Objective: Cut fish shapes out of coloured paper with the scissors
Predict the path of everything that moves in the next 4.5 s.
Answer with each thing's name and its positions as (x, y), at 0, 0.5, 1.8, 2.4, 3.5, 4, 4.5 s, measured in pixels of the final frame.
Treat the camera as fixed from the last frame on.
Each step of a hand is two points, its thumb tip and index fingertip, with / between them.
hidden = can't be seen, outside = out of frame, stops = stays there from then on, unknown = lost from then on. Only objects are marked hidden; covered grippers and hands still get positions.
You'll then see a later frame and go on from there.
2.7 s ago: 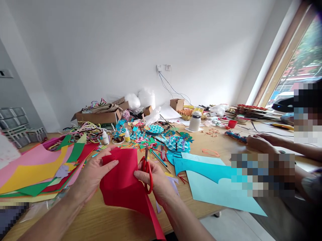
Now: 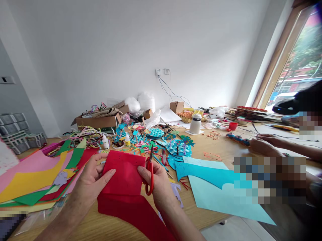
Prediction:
red-handled scissors: (149, 170) (147, 173) (174, 173) (150, 208) (147, 205) (147, 204) (149, 203)
large red paper sheet: (126, 193) (125, 193) (116, 180) (121, 178) (127, 186) (128, 185) (129, 187)
left hand: (118, 169)/(112, 156) (114, 168)/(112, 152) (104, 166)/(106, 164) (104, 167)/(102, 163) (115, 181)/(110, 176) (116, 185)/(113, 180) (120, 185)/(117, 182)
right hand: (138, 167)/(139, 171) (135, 173)/(133, 169) (167, 168)/(165, 170) (138, 202)/(145, 214) (150, 193)/(134, 215) (153, 192)/(133, 216) (152, 190)/(135, 214)

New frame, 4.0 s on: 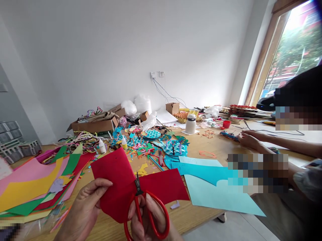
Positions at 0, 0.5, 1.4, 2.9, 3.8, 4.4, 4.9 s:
large red paper sheet: (123, 186) (124, 189) (124, 195) (121, 199) (120, 205) stops
left hand: (111, 187)/(108, 183) (115, 187)/(113, 184) (114, 191)/(113, 190) (113, 188)/(114, 181) (113, 193)/(117, 186) (113, 197)/(117, 191) (111, 199)/(116, 194)
right hand: (147, 192)/(129, 216) (147, 190)/(130, 214) (146, 195)/(134, 217) (145, 194)/(131, 216) (146, 192)/(132, 216) (146, 189)/(132, 210) (144, 188)/(133, 209)

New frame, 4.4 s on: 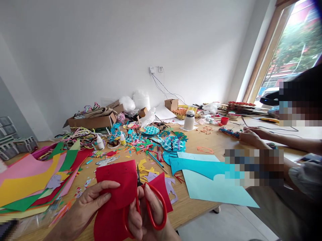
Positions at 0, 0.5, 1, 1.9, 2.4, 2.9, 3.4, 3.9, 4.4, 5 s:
red-handled scissors: (142, 196) (142, 193) (141, 190) (160, 182) (157, 193) (161, 200) (163, 185) (126, 183) (125, 172) (167, 155)
large red paper sheet: (118, 201) (117, 200) (115, 200) (105, 204) (109, 211) (113, 207) (116, 198) (114, 193) (118, 202) (55, 159)
right hand: (145, 184)/(130, 205) (143, 183)/(132, 204) (140, 180)/(130, 200) (146, 186)/(152, 184) (145, 203)/(154, 196) (150, 211)/(154, 204) (150, 186)/(156, 188) (131, 186)/(126, 183) (130, 169)/(127, 174) (154, 156)/(158, 155)

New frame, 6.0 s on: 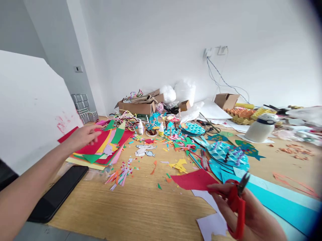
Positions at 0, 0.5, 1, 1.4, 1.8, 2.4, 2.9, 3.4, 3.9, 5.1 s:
red-handled scissors: (230, 199) (207, 201) (203, 218) (213, 188) (206, 171) (191, 159) (193, 160) (181, 194) (178, 200) (176, 199)
small red paper rectangle: (191, 177) (178, 174) (158, 154) (163, 158) (166, 158) (167, 155) (164, 151) (160, 147) (158, 152) (163, 159)
left hand: (102, 134)/(104, 131) (175, 166)/(181, 165) (158, 159)/(160, 152) (164, 160)/(165, 154) (167, 158)/(166, 149) (164, 153)/(163, 148) (165, 157)/(163, 156) (163, 154)/(160, 150) (162, 160)/(159, 156) (166, 166)/(165, 163)

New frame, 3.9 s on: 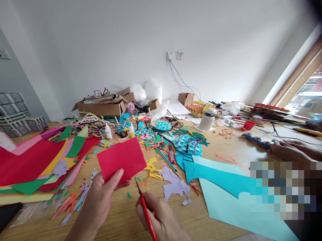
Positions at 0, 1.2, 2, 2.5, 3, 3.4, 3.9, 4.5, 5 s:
small red paper rectangle: (122, 161) (128, 167) (131, 172) (132, 177) (133, 182) (132, 185) (131, 187) (130, 195) (129, 201)
left hand: (126, 170)/(124, 164) (131, 175)/(131, 171) (134, 179)/(135, 177) (137, 184)/(138, 182) (137, 190)/(139, 190) (134, 192)/(138, 190) (135, 195)/(137, 194) (138, 204)/(139, 199) (138, 210)/(139, 200)
right hand: (138, 203)/(144, 217) (136, 200)/(138, 219) (136, 196)/(137, 215) (139, 193)/(138, 215) (141, 196)/(137, 217) (138, 207)/(133, 219) (138, 199)/(137, 221) (139, 202)/(142, 227) (139, 203)/(142, 229)

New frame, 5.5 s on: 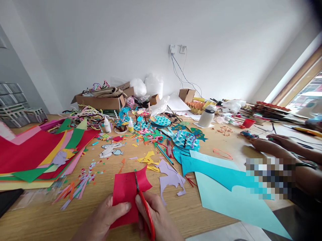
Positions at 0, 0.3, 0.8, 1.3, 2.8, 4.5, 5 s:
red-handled scissors: (143, 202) (145, 202) (154, 200) (166, 180) (148, 200) (146, 153) (151, 149)
small red paper rectangle: (126, 194) (128, 195) (118, 194) (118, 167) (107, 150) (130, 155) (133, 149)
small red paper offcut: hidden hidden (146, 176) (146, 176) (138, 190) (140, 187) (140, 187)
left hand: (134, 203)/(134, 201) (136, 203)/(138, 197) (128, 197)/(130, 191) (127, 172)/(125, 177) (115, 154)/(116, 152) unknown
right hand: (135, 193)/(135, 217) (138, 193)/(135, 218) (152, 187)/(145, 206) (156, 184)/(160, 183) (151, 201)/(150, 201) (136, 159)/(142, 155) (140, 153)/(146, 149)

